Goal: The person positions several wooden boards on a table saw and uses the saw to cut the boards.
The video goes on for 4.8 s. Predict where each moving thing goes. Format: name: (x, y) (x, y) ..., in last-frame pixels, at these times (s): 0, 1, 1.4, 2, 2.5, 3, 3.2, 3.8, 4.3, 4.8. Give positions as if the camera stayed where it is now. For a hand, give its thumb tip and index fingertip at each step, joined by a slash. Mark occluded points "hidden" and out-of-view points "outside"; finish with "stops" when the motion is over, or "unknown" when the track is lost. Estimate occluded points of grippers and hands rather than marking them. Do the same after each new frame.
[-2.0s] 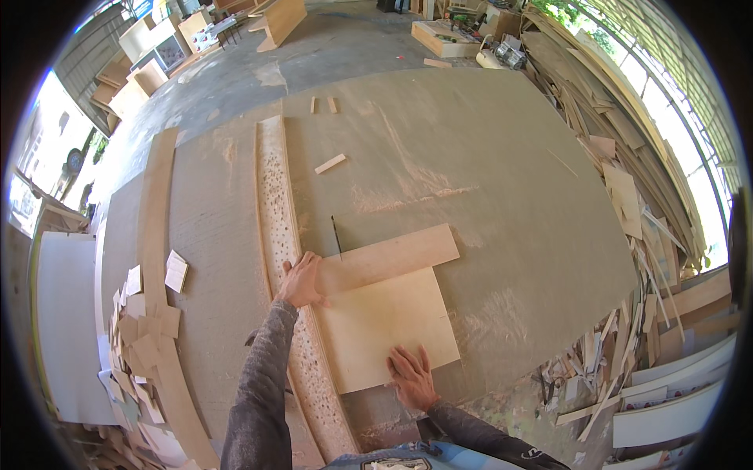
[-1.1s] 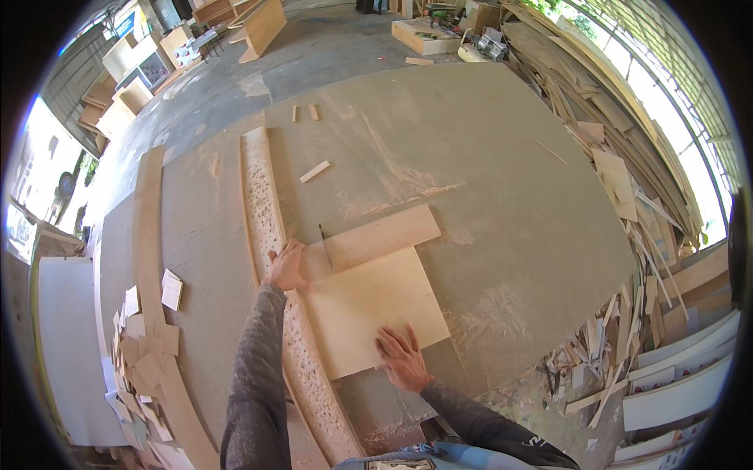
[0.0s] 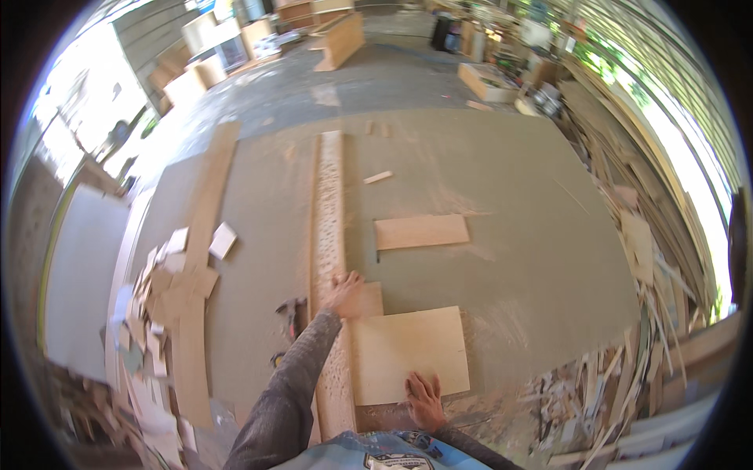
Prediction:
short plywood strip: (421, 231) (421, 231) (418, 234) (441, 276) (397, 298) (396, 298) (399, 297) (403, 297) (403, 296) (400, 282)
left hand: (359, 312)/(359, 282) (320, 352)/(307, 342) (397, 390)/(393, 365) (400, 386)/(395, 360) (398, 383)/(394, 359) (383, 351)/(380, 332) (375, 332)/(368, 288) (363, 337)/(357, 286) (360, 335)/(357, 286) (355, 321)/(356, 274)
right hand: (407, 403)/(407, 382) (435, 336)/(436, 329) (446, 245)/(438, 221) (473, 294)/(465, 260) (433, 302)/(418, 285) (420, 303)/(412, 291) (421, 304)/(413, 291) (407, 376)/(412, 352) (405, 404)/(412, 381) (402, 391)/(409, 367)

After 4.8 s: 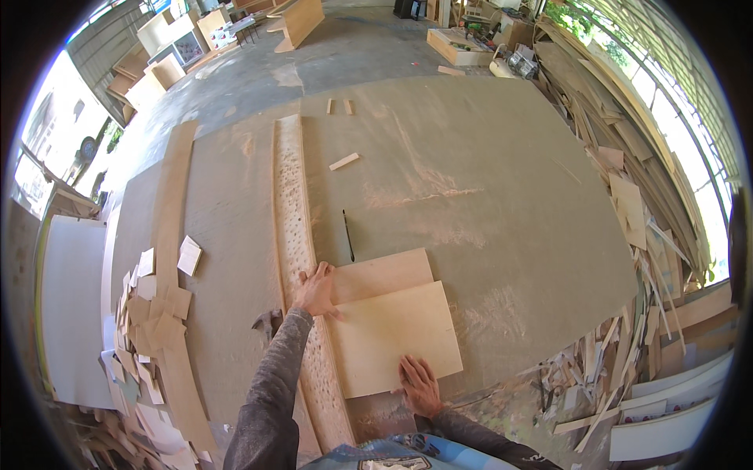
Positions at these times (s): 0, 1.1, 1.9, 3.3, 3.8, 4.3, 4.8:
wide rectangular plywood push board: (394, 338) (384, 297) (387, 309) (398, 360) stops
short plywood strip: (380, 275) (370, 236) (379, 226) (388, 225) (417, 247) (362, 296) (364, 296)
small plywood square: hidden hidden (335, 256) (178, 333) stops
left hand: (337, 322)/(331, 271) (325, 282)/(320, 231) (326, 289)/(323, 240) (345, 368)/(340, 360) (344, 378)/(344, 372) (348, 373)/(344, 366) (355, 334)/(348, 318)
right hand: (396, 390)/(400, 365) (385, 351)/(386, 326) (385, 361)/(387, 336) (416, 241)/(410, 221) (446, 268)/(449, 246) (397, 309)/(394, 290) (393, 302)/(385, 287)

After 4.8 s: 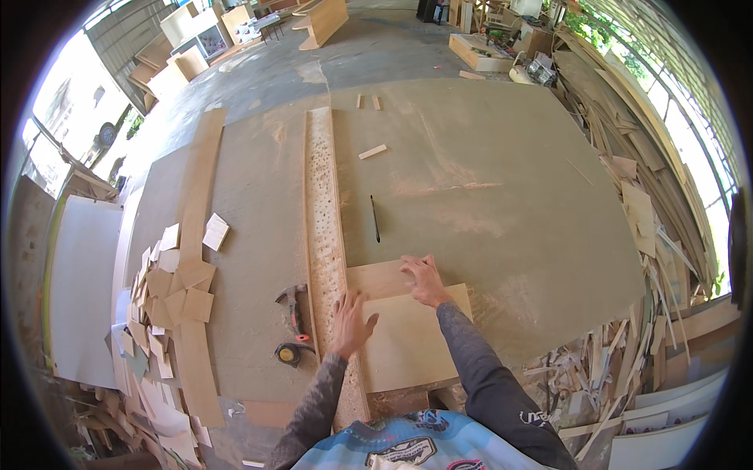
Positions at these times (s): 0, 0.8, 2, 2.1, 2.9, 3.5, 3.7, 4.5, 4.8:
wide rectangular plywood push board: (414, 338) (414, 338) (412, 320) (413, 317) (405, 287) (405, 275) (405, 273) (416, 341) (412, 346)
short plywood strip: (381, 280) (384, 277) (380, 263) (382, 261) (374, 233) (372, 222) (370, 219) (397, 279) (393, 278)
left hand: (372, 314)/(366, 298) (356, 290)/(362, 273) (360, 307)/(359, 267) (359, 304)/(358, 265) (352, 275)/(349, 236) (351, 262)/(348, 224) (349, 260)/(346, 222) (361, 315)/(359, 278) (355, 292)/(357, 272)
right hand: (409, 286)/(403, 271) (412, 304)/(414, 293) (402, 375)/(409, 351) (402, 372)/(408, 347) (394, 343)/(401, 315) (391, 329)/(398, 301) (390, 327)/(397, 299) (405, 387)/(410, 364) (417, 335)/(418, 319)

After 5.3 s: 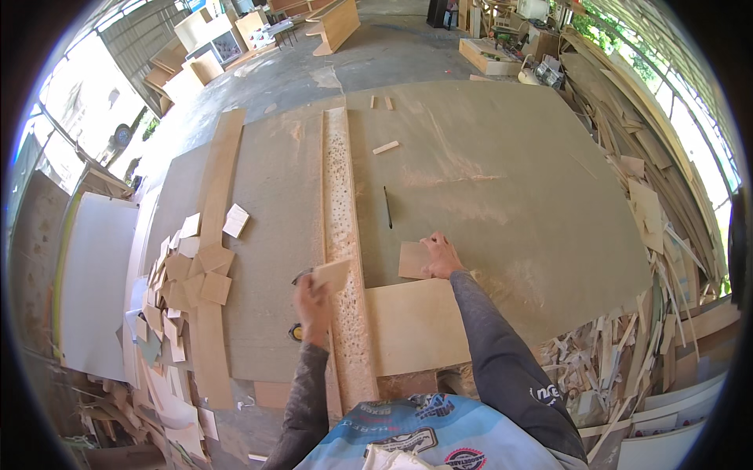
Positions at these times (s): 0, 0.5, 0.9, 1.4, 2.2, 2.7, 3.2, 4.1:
wide rectangular plywood push board: (419, 327) (419, 327) (419, 327) (428, 321) (426, 311) stops
short plywood strip: (416, 260) (389, 266) (382, 267) (380, 269) (376, 259) (390, 308) (444, 356) hidden
small plywood square: (331, 277) (253, 319) stops
left hand: (320, 285)/(314, 279) (255, 322)/(240, 318) (376, 283)/(371, 264) (376, 281)/(371, 254) (373, 267)/(371, 248) (390, 319)/(384, 313) (434, 360)/(431, 353) (238, 370)/(216, 376)
right hand: (423, 268)/(422, 242) (400, 263)/(399, 249) (394, 283)/(393, 269) (427, 371)/(420, 350) (428, 360)/(423, 335) (476, 317)/(490, 309) (485, 321)/(491, 308) (546, 304)/(539, 303)

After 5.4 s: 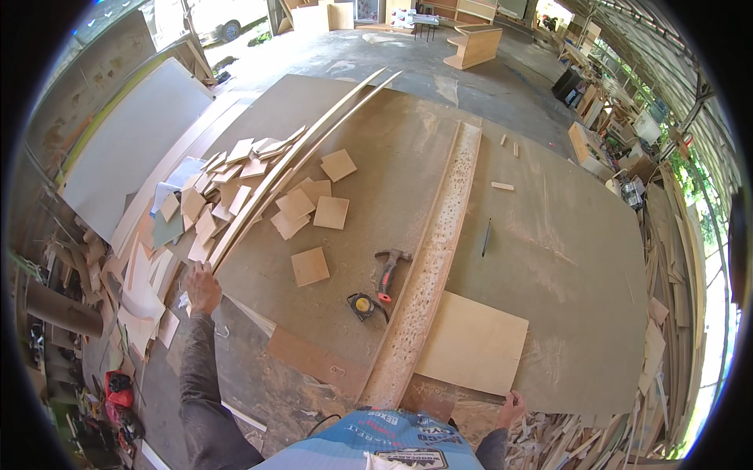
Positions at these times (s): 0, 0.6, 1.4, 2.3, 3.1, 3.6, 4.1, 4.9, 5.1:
long plywood strip: (278, 168) (306, 171) (448, 212) (576, 422) (541, 375) (541, 355) (533, 348) (533, 323) (538, 317)
long pale plywood strip: (294, 170) (316, 178) (303, 170) stops
left hand: (215, 283)/(207, 265) (239, 296)/(226, 264) (355, 427)/(380, 396) (433, 277)/(430, 274) (357, 356)/(350, 357) (420, 351)/(426, 347) (387, 379)/(377, 377) (458, 329)/(458, 299) (455, 322)/(454, 290)
right hand: (509, 394)/(511, 392) (507, 394)/(507, 391) (550, 287)/(530, 259) (606, 412)/(602, 405) (594, 374)/(589, 374) (591, 356)/(585, 353) (580, 346)/(571, 345) (561, 313)/(554, 338) (559, 313)/(554, 334)

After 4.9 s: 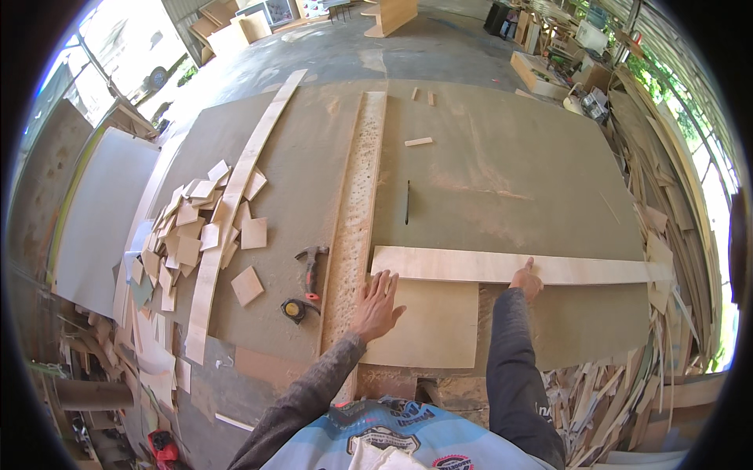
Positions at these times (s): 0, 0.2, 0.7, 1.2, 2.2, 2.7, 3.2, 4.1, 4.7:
wide rectangular plywood push board: (424, 320) (424, 320) (424, 320) (424, 320) (424, 320) (423, 323) (425, 325) (426, 295) hidden
long plywood strip: (518, 269) (521, 260) (519, 265) (513, 266) (517, 266) (520, 266) (516, 266) (515, 241) (522, 225)
left hand: (404, 307)/(394, 276) (404, 298)/(393, 266) (407, 301)/(388, 271) (400, 306)/(388, 274) (376, 294)/(383, 240) (374, 296)/(382, 241) (374, 298)/(381, 247) (373, 268)/(383, 223) (374, 248)/(384, 205)
right hand: (532, 256)/(535, 285) (531, 256)/(535, 279) (526, 284)/(531, 258) (525, 284)/(510, 249) (485, 300)/(493, 273) (411, 375)/(420, 348) (396, 377)/(402, 352) (395, 349)/(402, 322) unknown

